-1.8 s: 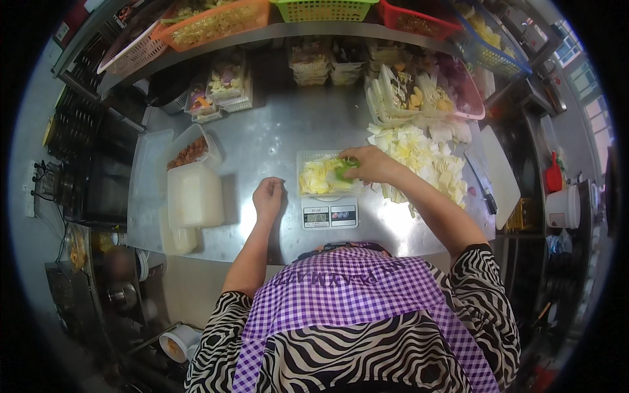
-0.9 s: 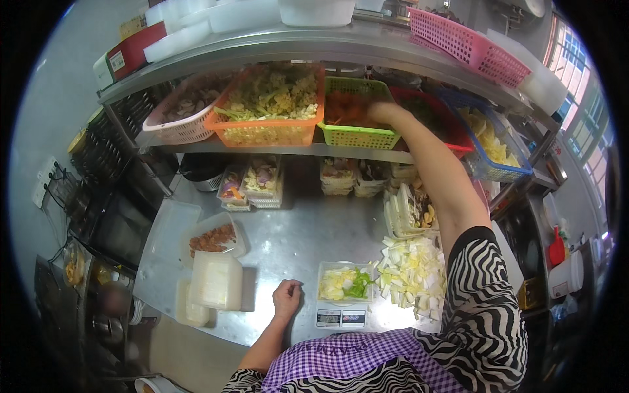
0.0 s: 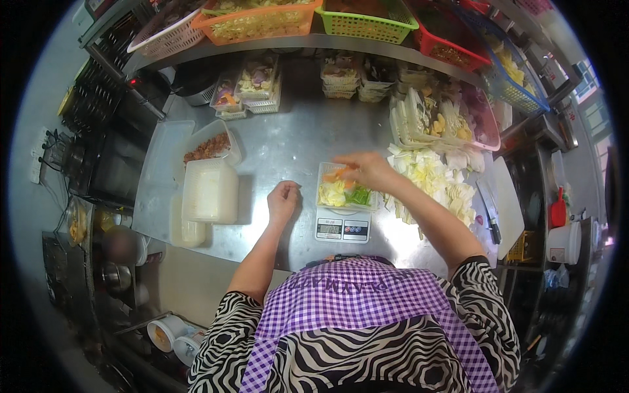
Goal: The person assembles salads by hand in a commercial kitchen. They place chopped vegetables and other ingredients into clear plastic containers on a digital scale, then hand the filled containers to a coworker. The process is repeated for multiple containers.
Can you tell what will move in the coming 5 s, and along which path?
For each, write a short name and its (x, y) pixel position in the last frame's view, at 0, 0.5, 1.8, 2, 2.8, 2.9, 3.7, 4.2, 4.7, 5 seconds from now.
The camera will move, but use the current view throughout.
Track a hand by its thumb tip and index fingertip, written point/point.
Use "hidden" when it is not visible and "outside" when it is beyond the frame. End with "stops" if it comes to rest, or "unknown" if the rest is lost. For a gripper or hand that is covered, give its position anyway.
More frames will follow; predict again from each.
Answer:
handful of cauliflower florets: hidden hidden (336, 105) (348, 173) (344, 186) stops
left hand: (293, 188)/(295, 186) (239, 2)/outside (316, 91)/(316, 80) (341, 170)/(342, 159) (314, 177)/(315, 157) (318, 179)/(321, 161) (321, 189)/(319, 171) (286, 216)/(285, 206) (326, 186)/(329, 174) (329, 175)/(332, 162)
right hand: (344, 170)/(335, 158) (408, 182)/(399, 176) (382, 137)/(373, 111) (354, 178)/(350, 156) (367, 185)/(371, 181) (367, 194)/(372, 188) (377, 189)/(377, 186) (374, 190)/(372, 184) (365, 195)/(361, 187) (363, 198)/(359, 189)

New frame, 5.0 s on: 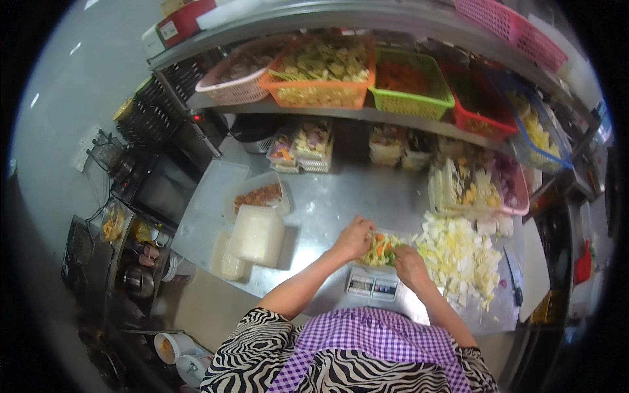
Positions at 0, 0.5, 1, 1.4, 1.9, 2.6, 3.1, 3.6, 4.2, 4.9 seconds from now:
handful of brown mushroom slices: hidden hidden hidden (208, 66) (396, 243) hidden hidden (399, 256) stops
handful of red onion pieces: hidden hidden hidden hidden hidden hidden hidden (485, 188) (518, 195) (378, 241)
left hand: (367, 236)/(371, 225) (252, 84)/(246, 77) (253, 58)/(244, 51) (231, 50)/(227, 49) (400, 250)/(408, 229) (386, 262)/(397, 249) (383, 270)/(394, 251) (364, 262)/(366, 249) (344, 256)/(337, 235) (373, 263)/(355, 224)
right hand: (396, 260)/(393, 252) (431, 268)/(431, 263) (431, 274)/(432, 269) (436, 277)/(437, 274) (407, 262)/(411, 244) (413, 270)/(408, 261) (497, 197)/(499, 196) (482, 200)/(483, 196) (521, 187)/(517, 186) (392, 232)/(387, 224)

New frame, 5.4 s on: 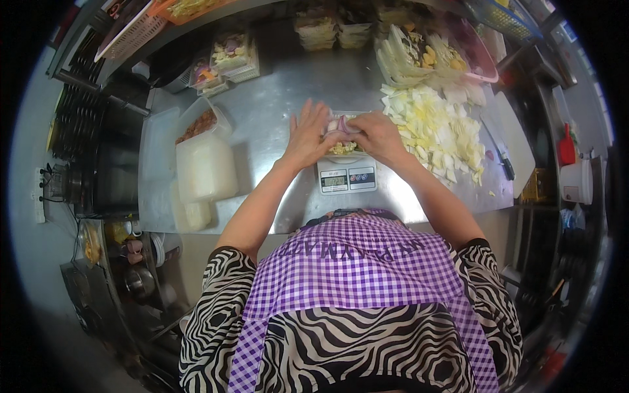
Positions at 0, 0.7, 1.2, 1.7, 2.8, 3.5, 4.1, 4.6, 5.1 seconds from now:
clear plastic container: (344, 136) (354, 136) (351, 133) (293, 77) (283, 46) stops
clear plastic container: hidden hidden hidden hidden hidden (186, 153) (330, 136) (333, 139) (342, 133)
red onion slice: (346, 125) (379, 115) hidden hidden hidden hidden hidden hidden hidden
handful of chopped cabbage: hidden hidden hidden hidden hidden hidden hidden (469, 143) (450, 108)
left hand: (339, 139)/(324, 108) (342, 164)/(334, 106) (338, 159)/(359, 113) (307, 93)/(288, 65) (277, 70)/(255, 50) (162, 159)/(158, 156) (327, 118)/(327, 113) (286, 125)/(280, 117) (313, 139)/(305, 124)
right hand: (354, 136)/(351, 124) (389, 116)/(386, 104) (470, 64)/(468, 56) (445, 128)/(439, 122) (455, 136)/(451, 131) (459, 171)/(454, 164) (464, 146)/(481, 143) (461, 145)/(470, 138) (437, 114)/(442, 99)

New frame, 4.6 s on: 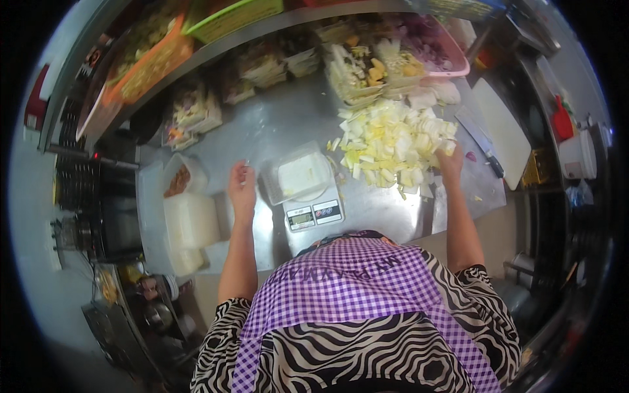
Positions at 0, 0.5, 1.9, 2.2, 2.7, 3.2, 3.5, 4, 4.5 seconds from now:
handful of chopped cabbage: (445, 147) (407, 122) (291, 177) stops
handful of chopped cabbage: hidden hidden (317, 147) (296, 171) stops
left hand: (250, 170)/(244, 163) (280, 177)/(272, 162) (265, 182)/(265, 177) stops
right hand: (437, 151)/(446, 140) (394, 131)/(398, 113) (325, 151)/(318, 138) (328, 147)/(318, 144) (300, 171)/(292, 157) (363, 151)/(364, 137) outside outside outside

